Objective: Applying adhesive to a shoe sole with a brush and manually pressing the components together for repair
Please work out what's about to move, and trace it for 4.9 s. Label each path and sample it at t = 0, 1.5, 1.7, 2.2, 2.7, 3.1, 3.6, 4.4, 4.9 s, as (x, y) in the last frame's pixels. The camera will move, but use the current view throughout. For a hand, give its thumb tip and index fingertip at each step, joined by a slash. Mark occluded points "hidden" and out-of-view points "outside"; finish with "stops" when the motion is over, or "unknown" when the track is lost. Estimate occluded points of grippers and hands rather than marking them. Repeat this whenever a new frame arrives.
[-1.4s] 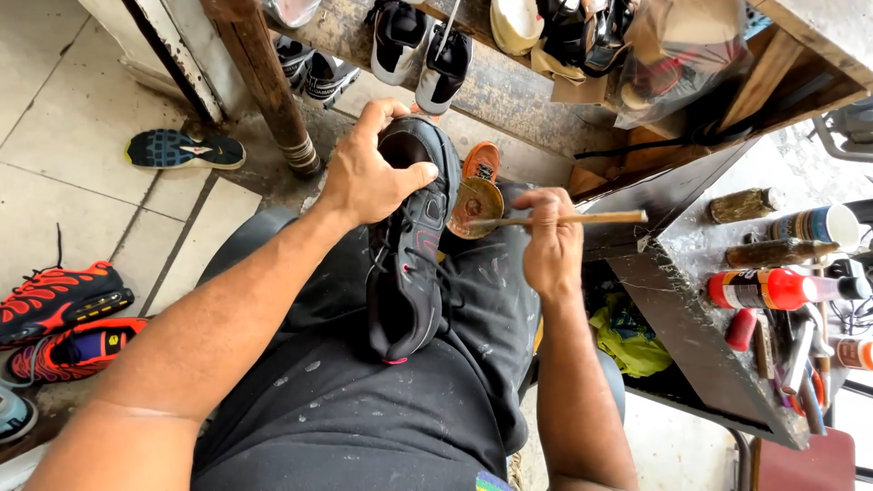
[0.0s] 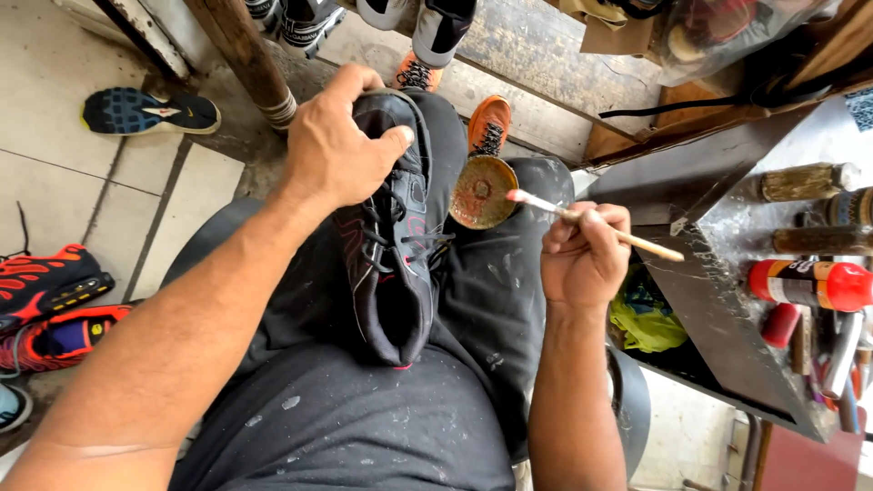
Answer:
black sneaker with pink trim: (391, 229) (391, 241) (393, 243) (392, 244) (391, 251) (392, 250) (399, 238) (314, 229) (363, 247)
wooden-handled glue brush: (595, 225) (519, 227) (517, 208) (523, 219) (533, 221) (523, 223) (544, 215) (585, 214) (531, 255)
left hand: (404, 135)/(378, 99) (399, 147)/(388, 107) (402, 147)/(389, 107) (399, 148)/(386, 108) (402, 151)/(388, 110) (405, 155)/(391, 112) (438, 215)/(385, 97) (339, 191)/(326, 43) (388, 208)/(404, 103)
right hand: (581, 215)/(591, 223) (478, 192)/(482, 211) (471, 178)/(478, 197) (469, 189)/(477, 208) (479, 181)/(486, 202) (464, 193)/(473, 210) (515, 213)/(513, 209) (566, 214)/(586, 209) (481, 234)/(495, 242)

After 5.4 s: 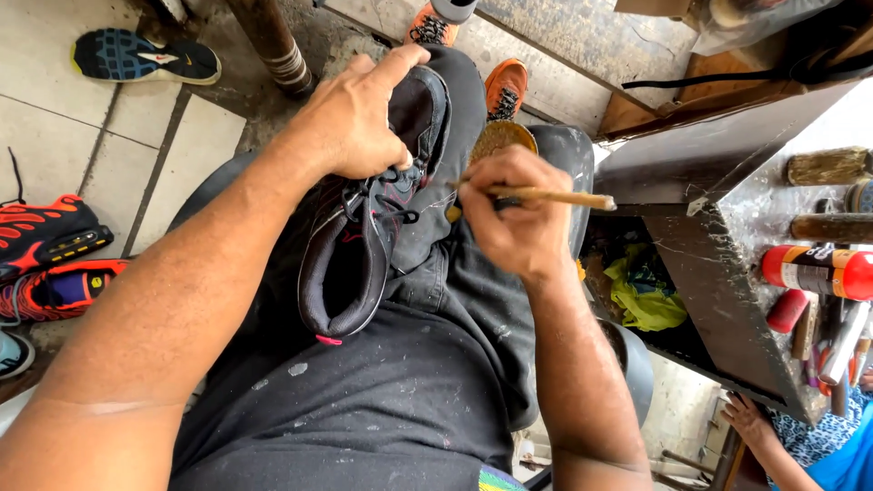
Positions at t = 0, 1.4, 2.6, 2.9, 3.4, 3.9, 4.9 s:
black sneaker with pink trim: (374, 207) (372, 213) (370, 211) (366, 212) (374, 215) (390, 251) (391, 356)
wooden-handled glue brush: (529, 194) (515, 185) (536, 185) (521, 185) (612, 192) (503, 207) (543, 217)
left hand: (403, 171)/(422, 57) (403, 173)/(426, 62) (404, 174)/(421, 66) (405, 176)/(418, 66) (412, 155)/(409, 2) (438, 197)/(408, 49) (464, 311)/(463, 228)
right hand: (468, 179)/(476, 191) (461, 187)/(475, 192) (494, 151)/(504, 162) (480, 151)/(493, 162) (543, 227)/(541, 199) (475, 198)/(456, 177) (501, 216)/(467, 228)

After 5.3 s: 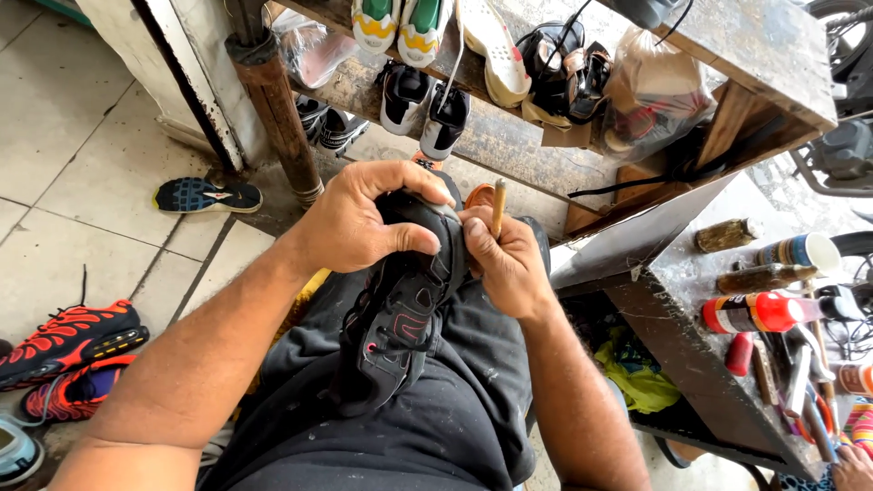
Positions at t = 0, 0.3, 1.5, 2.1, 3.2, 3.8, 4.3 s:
black sneaker with pink trim: (402, 297) (396, 296) (393, 290) (396, 281) (396, 209) (377, 192) (324, 166)
wooden-handled glue brush: (495, 221) (652, 242) (545, 287) (503, 271) (469, 273) (560, 266) (515, 251)
left hand: (442, 244)/(440, 197) (437, 251)/(436, 192) (436, 222)/(436, 177) (406, 249)/(431, 164) (426, 275)/(440, 264) (423, 251)/(403, 243) (336, 216)/(355, 204)
right hand: (470, 219)/(447, 225) (640, 215)/(582, 222) (477, 281)/(477, 289) (454, 261)/(459, 265) (477, 252)/(446, 276) (535, 253)/(528, 259) (494, 249)/(492, 247)

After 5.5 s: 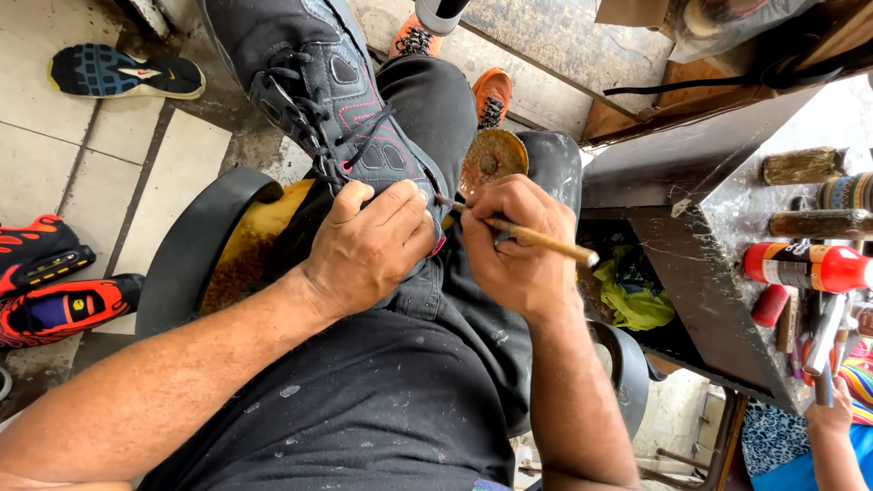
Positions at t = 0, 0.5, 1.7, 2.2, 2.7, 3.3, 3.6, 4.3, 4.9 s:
black sneaker with pink trim: (334, 109) (339, 106) (331, 104) (338, 108) (335, 104) (335, 105) (331, 102) (340, 106) (319, 121)
wooden-handled glue brush: (516, 230) (514, 228) (585, 221) (486, 244) (510, 236) (538, 199) (518, 222) (478, 158) (468, 194)
left hand: (424, 220)/(423, 221) (424, 220)/(426, 222) (424, 214)/(424, 213) (426, 220)/(427, 220) (424, 219)/(426, 219) (422, 220)/(425, 218) (421, 213)/(424, 211) (428, 222)/(431, 219) (410, 254)/(407, 213)
right hand: (463, 202)/(476, 215) (465, 209)/(477, 221) (537, 204)/(562, 209) (454, 214)/(459, 226) (464, 205)/(476, 217) (479, 196)/(493, 204) (477, 202)/(489, 208) (457, 183)/(463, 173) (449, 184)/(436, 174)

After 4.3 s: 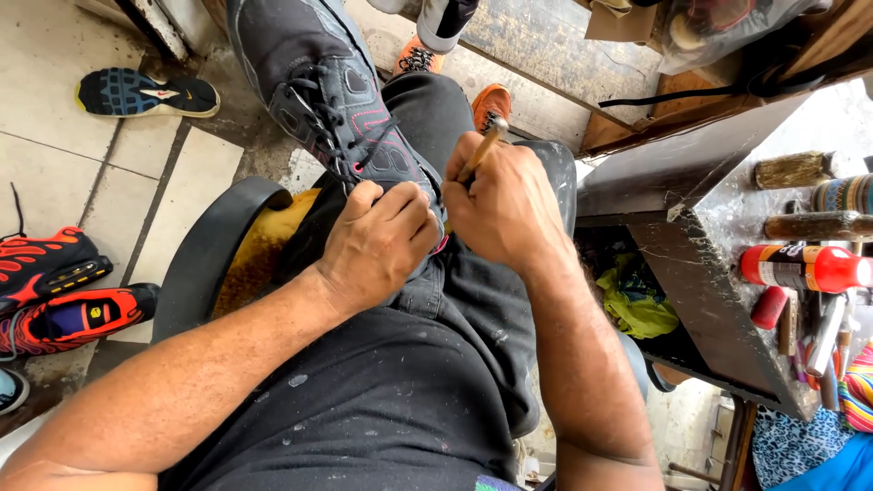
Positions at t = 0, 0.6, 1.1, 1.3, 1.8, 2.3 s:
black sneaker with pink trim: (346, 115) (327, 129) (335, 119) (340, 118) (368, 132) (377, 122)
wooden-handled glue brush: (473, 161) (467, 198) (451, 197) (447, 203) (463, 202) (460, 233)
left hand: (428, 222)/(430, 219) (411, 250)/(408, 212) (376, 241)/(370, 194) (372, 245)/(370, 198) (379, 246)/(384, 189) (371, 220)/(380, 182)
right hand: (455, 184)/(460, 175) (448, 189)/(436, 180) (424, 198)/(419, 204) (421, 209)/(420, 216) (424, 210)/(440, 197) (414, 247)/(400, 180)

